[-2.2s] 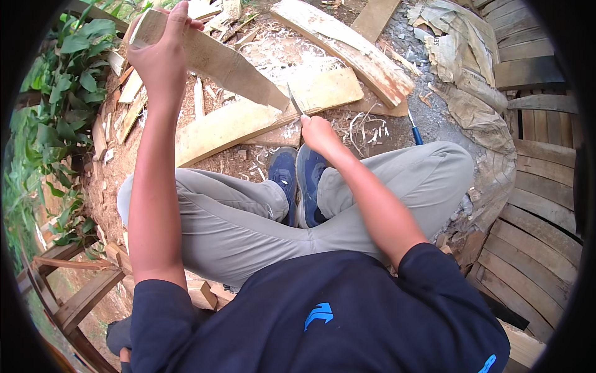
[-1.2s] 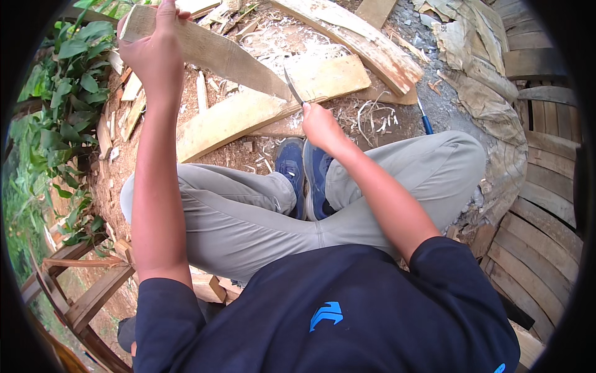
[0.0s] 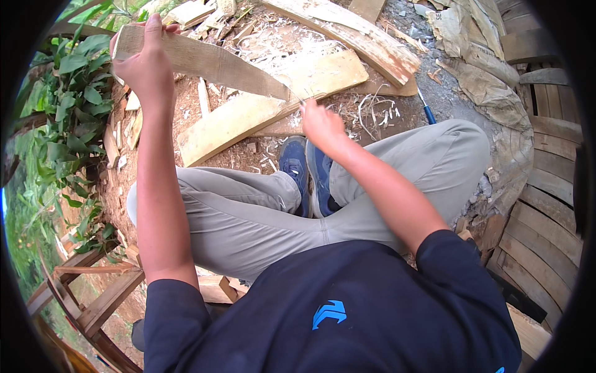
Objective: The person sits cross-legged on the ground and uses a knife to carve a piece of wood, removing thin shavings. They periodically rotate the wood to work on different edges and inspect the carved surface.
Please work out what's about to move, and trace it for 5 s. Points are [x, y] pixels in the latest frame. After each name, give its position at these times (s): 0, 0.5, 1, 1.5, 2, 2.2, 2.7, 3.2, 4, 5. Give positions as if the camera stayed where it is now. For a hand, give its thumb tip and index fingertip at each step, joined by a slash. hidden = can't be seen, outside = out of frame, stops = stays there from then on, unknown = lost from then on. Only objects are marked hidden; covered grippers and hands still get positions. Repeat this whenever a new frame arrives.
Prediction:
curved carving knife: [300, 100] [296, 74] [300, 69] [299, 66] [298, 97] [302, 96] [303, 100] [300, 62] [302, 63] [294, 81]
left hand: [158, 17]/[149, 25] [152, 21]/[147, 29] [160, 17]/[152, 24] [163, 15]/[157, 21] [165, 19]/[156, 23] [163, 18]/[154, 23] [171, 14]/[161, 19] [160, 19]/[150, 26] [173, 21]/[162, 23] [170, 19]/[165, 22]
right hand: [305, 105]/[312, 109] [299, 88]/[305, 91] [302, 81]/[307, 86] [297, 88]/[304, 89] [306, 101]/[315, 114] [312, 96]/[306, 113] [306, 108]/[317, 112] [308, 71]/[312, 78] [308, 74]/[307, 81] [295, 97]/[304, 103]

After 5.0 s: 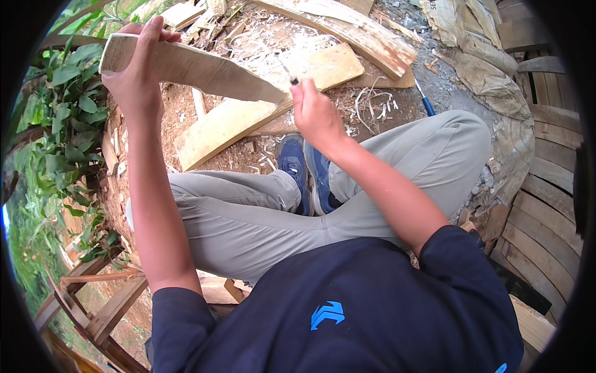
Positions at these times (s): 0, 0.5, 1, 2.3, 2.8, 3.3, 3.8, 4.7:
tapered wooden board: [193, 68] [191, 64] [190, 65] [204, 71] [212, 71] [208, 64] [204, 63] [176, 64]
curved carving knife: [292, 77] [292, 84] [295, 94] [270, 69] [278, 62] [293, 51] [288, 46] [311, 35]
left hand: [157, 23]/[153, 26] [157, 20]/[150, 22] [164, 11]/[151, 15] [123, 35]/[128, 36] [125, 44]/[127, 42] [142, 30]/[143, 32] [136, 33]/[137, 33] [126, 34]/[140, 39]
right hand: [293, 94]/[303, 99] [295, 95]/[304, 99] [302, 102]/[311, 107] [283, 75]/[289, 90] [292, 74]/[297, 88] [310, 60]/[310, 77] [290, 73]/[298, 80] [304, 63]/[304, 67]

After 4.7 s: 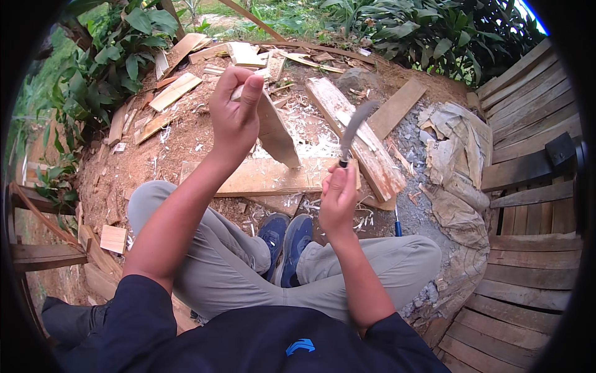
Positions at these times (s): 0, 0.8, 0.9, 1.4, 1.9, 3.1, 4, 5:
curved carving knife: [346, 152] [357, 141] [305, 164] [314, 154] [335, 143] [316, 162] [335, 147] [304, 164]
left hand: [260, 76]/[257, 84] [274, 80]/[260, 84] [277, 76]/[263, 81] [271, 75]/[259, 80] [256, 66]/[246, 75] [260, 68]/[252, 76] [258, 68]/[248, 78] [256, 68]/[253, 76]
right hand: [333, 170]/[328, 171] [352, 160]/[340, 162] [319, 171]/[316, 180] [320, 170]/[320, 176] [330, 163]/[324, 172] [320, 172]/[321, 182] [326, 168]/[319, 178] [312, 173]/[314, 179]

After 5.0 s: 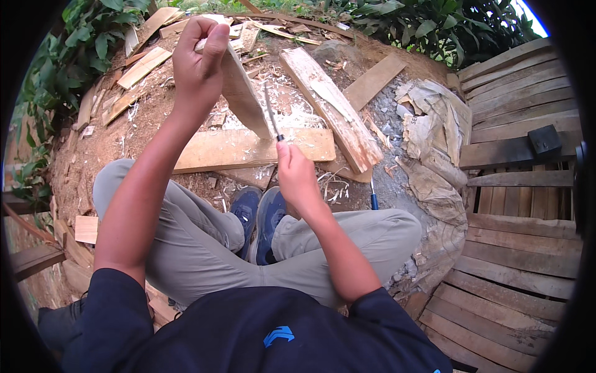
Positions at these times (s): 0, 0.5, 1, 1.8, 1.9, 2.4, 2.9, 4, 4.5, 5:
curved carving knife: [277, 132] [302, 111] [275, 139] [276, 139] [278, 131] [312, 114] [293, 131] [318, 122] [277, 136] [310, 115]
right hand: [286, 142]/[288, 148] [291, 133]/[291, 139] [280, 147]/[283, 154] [276, 148]/[282, 157] [282, 142]/[286, 150] [295, 134]/[291, 144] [287, 141]/[282, 154] [301, 139]/[290, 151] [282, 145]/[285, 162] [297, 136]/[292, 149]

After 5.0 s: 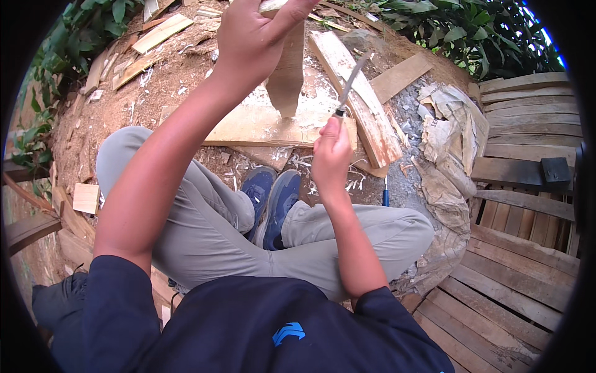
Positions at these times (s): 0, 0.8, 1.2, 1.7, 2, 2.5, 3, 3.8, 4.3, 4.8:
tapered wooden board: [288, 59] [288, 60] [288, 58] [282, 55] [282, 57] [276, 54] [287, 56] [286, 59] [290, 66] [290, 69]
curved carving knife: [343, 104] [353, 106] [352, 114] [298, 134] [305, 118] [298, 120] [319, 104] [312, 106] [301, 131] [310, 109]
right hand: [328, 123]/[319, 136] [326, 123]/[313, 132] [328, 130]/[317, 141] [304, 137]/[301, 158] [313, 132]/[303, 143] [303, 133]/[300, 141] [303, 126]/[304, 131] [309, 125]/[303, 132] [301, 138]/[299, 147] [307, 133]/[306, 139]

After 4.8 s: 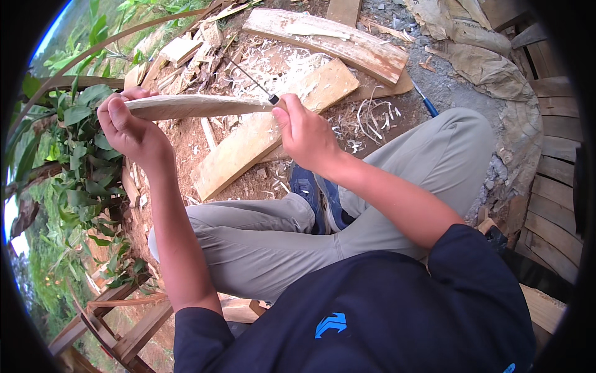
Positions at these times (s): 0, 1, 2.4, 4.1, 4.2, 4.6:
tapered wooden board: [194, 105] [193, 107] [182, 111] [184, 113] [184, 115] [193, 109]
curved carving knife: [269, 95] [288, 110] [291, 82] [298, 117] [295, 117] [304, 105]
left hand: [107, 104]/[127, 97] [112, 96]/[129, 91] [119, 86]/[131, 88] [123, 80]/[134, 84] [122, 85]/[132, 86] [132, 77]/[145, 83]
right hand: [282, 116]/[291, 120] [295, 115]/[303, 116] [299, 102]/[304, 112] [301, 124]/[317, 133] [303, 123]/[318, 132] [315, 114]/[314, 134]

